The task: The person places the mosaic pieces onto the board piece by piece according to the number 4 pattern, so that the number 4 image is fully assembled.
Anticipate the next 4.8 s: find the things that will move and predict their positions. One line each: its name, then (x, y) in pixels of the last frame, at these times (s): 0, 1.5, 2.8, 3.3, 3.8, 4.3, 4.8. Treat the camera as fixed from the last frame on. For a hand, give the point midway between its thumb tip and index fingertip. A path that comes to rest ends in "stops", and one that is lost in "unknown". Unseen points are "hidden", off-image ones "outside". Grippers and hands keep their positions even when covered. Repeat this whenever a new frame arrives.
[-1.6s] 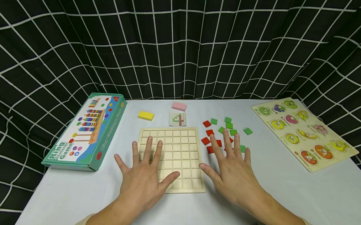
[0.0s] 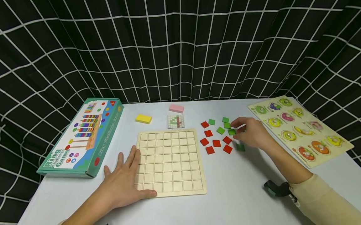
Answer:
green square mosaic tile: (226, 120) (226, 120) (223, 116) (223, 116) (218, 116) (201, 122) (186, 129)
right hand: (235, 131) (229, 119) (227, 116) (226, 116) (222, 115) (206, 123) (190, 130)

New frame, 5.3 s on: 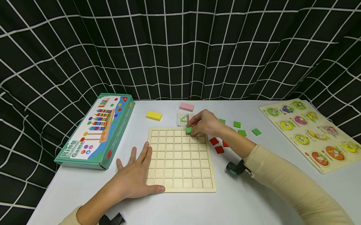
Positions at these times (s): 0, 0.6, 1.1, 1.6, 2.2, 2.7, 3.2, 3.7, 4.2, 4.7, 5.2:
right hand: (193, 130) (190, 133) (190, 134) (189, 134) (197, 127) (216, 121) (232, 117) (233, 118) (228, 119) (225, 121) (225, 122)

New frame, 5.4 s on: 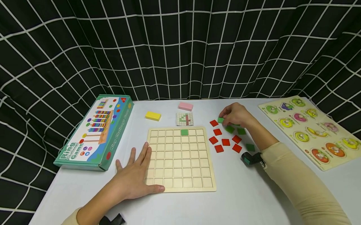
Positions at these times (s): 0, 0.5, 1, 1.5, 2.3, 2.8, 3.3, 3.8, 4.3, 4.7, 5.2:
green square mosaic tile: (221, 120) (221, 120) (217, 121) (209, 124) (187, 133) (178, 138) stops
right hand: (225, 121) (225, 121) (221, 122) (213, 125) (191, 135) (184, 139) (183, 140) (183, 140) (181, 140) (188, 135) (206, 128)

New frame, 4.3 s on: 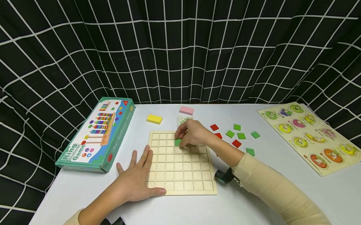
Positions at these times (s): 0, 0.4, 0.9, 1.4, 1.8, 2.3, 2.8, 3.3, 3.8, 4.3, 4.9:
bright green square mosaic tile: (230, 134) (230, 134) (230, 134) (230, 134) (230, 134) (230, 134) (229, 133) (228, 133) (227, 133) (225, 133) (214, 135)
right hand: (182, 143) (189, 138) (207, 132) (224, 127) (231, 128) (233, 135) (232, 135) (230, 135) (230, 134) (228, 134) (217, 135)

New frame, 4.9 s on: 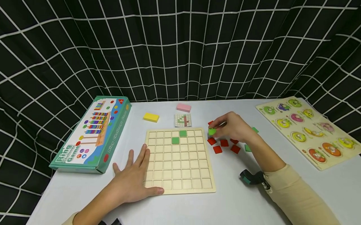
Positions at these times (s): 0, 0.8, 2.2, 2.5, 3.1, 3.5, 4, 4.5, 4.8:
bright green square mosaic tile: (212, 132) (184, 141) (167, 147) stops
right hand: (215, 132) (189, 142) (173, 149) (173, 149) (172, 149) (178, 146) (193, 139) (210, 133) (219, 129)

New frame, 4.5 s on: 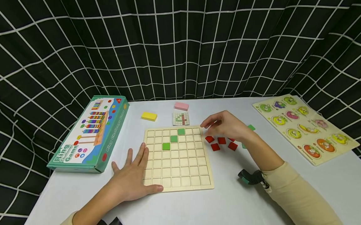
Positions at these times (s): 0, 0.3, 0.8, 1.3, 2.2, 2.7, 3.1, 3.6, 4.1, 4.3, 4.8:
bright green square mosaic tile: (237, 130) (237, 130) (237, 130) (237, 130) (236, 129) (235, 129) (235, 128) (232, 128) (225, 128) (219, 128) (203, 132)
right hand: (208, 131) (217, 127) (229, 123) (236, 125) (239, 130) (239, 130) (238, 129) (235, 129) (227, 128) (222, 129) (207, 133)

